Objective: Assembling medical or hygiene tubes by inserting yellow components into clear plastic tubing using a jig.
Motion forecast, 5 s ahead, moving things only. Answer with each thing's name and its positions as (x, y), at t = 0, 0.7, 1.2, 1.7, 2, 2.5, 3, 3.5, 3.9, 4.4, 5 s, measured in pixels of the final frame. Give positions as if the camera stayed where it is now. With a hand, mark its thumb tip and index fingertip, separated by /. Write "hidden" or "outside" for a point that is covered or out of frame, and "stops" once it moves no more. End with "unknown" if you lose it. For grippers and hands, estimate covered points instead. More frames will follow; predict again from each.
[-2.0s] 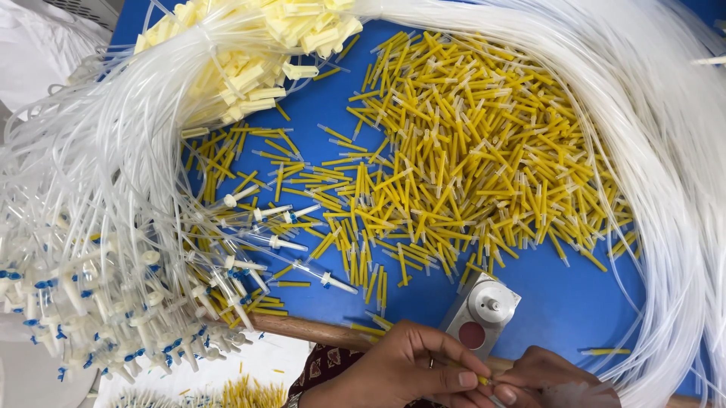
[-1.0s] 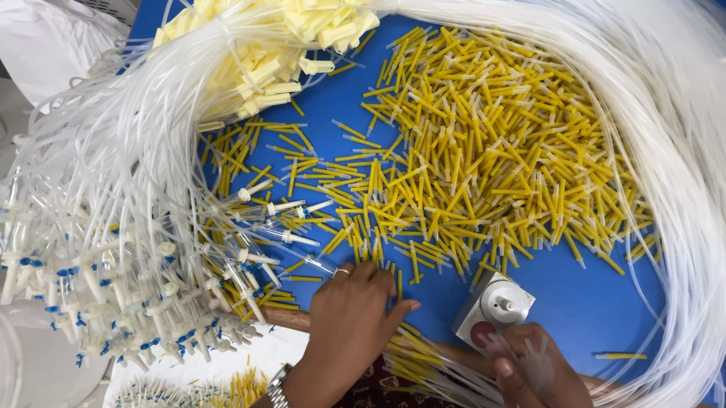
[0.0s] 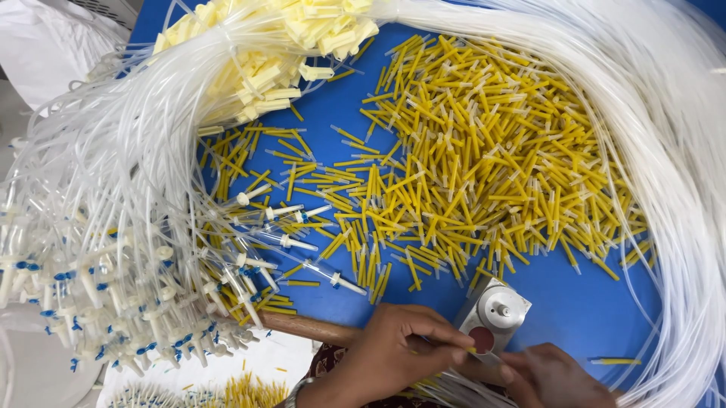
bunch of clear plastic tubes: (556, 380) (556, 377) (570, 376) (570, 370) (577, 377) (587, 390) (567, 381) (536, 368) (569, 371) (555, 375) (563, 366)
yellow tube connector: (467, 349) (489, 364) hidden hidden hidden hidden hidden hidden hidden hidden hidden
yellow tube connector: hidden hidden hidden (431, 316) (460, 354) (493, 374) hidden hidden hidden hidden hidden
left hand: (457, 355)/(464, 345) (478, 365)/(486, 358) (409, 333)/(401, 322) (415, 328)/(420, 312) (464, 364)/(466, 354) (484, 374)/(497, 370) (486, 366)/(494, 359) (428, 385)/(426, 366) (570, 400)/(560, 326) (574, 406)/(595, 393) (592, 407)/(594, 362)
right hand: (507, 374)/(495, 358) (501, 370)/(492, 360) (512, 365)/(521, 349) (517, 366)/(522, 361) (519, 365)/(518, 362) (513, 386)/(500, 365) (502, 375)/(487, 374) (509, 370)/(511, 360) (599, 365)/(557, 320) (566, 351)/(561, 308) (594, 345)/(582, 285)

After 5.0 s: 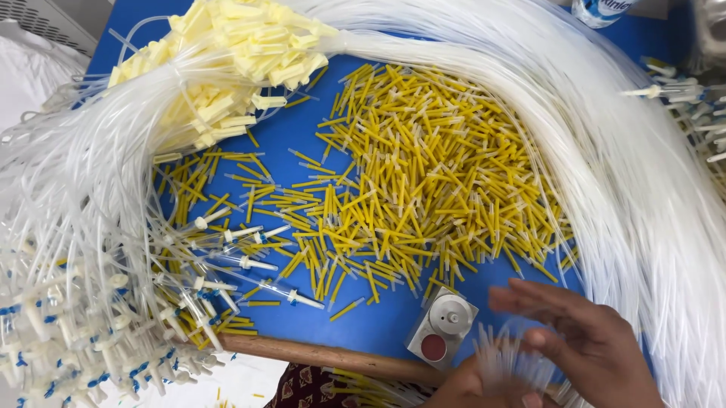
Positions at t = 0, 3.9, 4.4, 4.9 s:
bunch of clear plastic tubes: (505, 363) (525, 386) (523, 375) (522, 370)
left hand: (528, 398)/(532, 357) (523, 370)/(537, 363) (522, 399)/(507, 378) (418, 334)/(415, 307)

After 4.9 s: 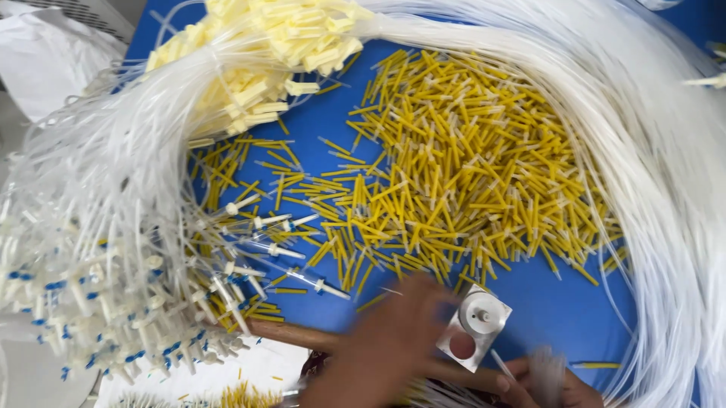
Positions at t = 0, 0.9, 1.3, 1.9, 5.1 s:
bunch of clear plastic tubes: (547, 374) (555, 394) (548, 392) (548, 386) (508, 369)
yellow tube connector: hidden (451, 369) (472, 392) hidden hidden
left hand: (442, 337)/(439, 308) (450, 371)/(451, 363) (460, 394)/(470, 387) (466, 391)/(472, 382) (411, 317)/(417, 312)
right hand: (503, 382)/(509, 373) (506, 405)/(499, 390) (511, 390)/(503, 400) (485, 392)/outside (470, 374)/(470, 377)

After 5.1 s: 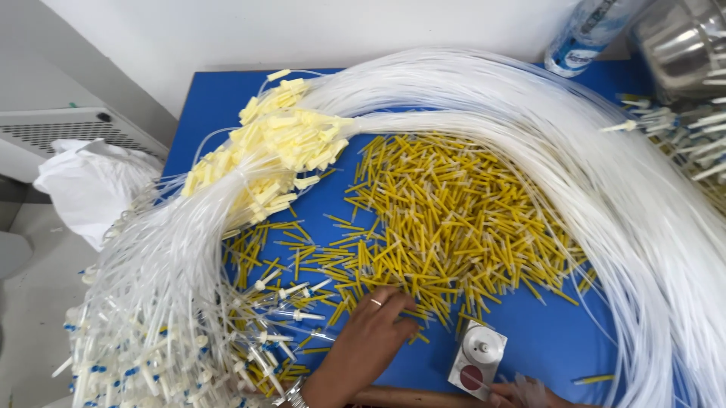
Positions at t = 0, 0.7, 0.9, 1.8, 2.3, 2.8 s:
left hand: (406, 338)/(411, 332) (455, 379)/(465, 374) (456, 377)/(465, 374) (461, 380)/(467, 374) (463, 382)/(468, 376) (382, 309)/(391, 303)
right hand: (495, 402)/(496, 406) (492, 395)/(496, 387) (486, 393)/(488, 393) (480, 391)/(479, 378) (480, 392)/(474, 382) (492, 389)/(493, 378)

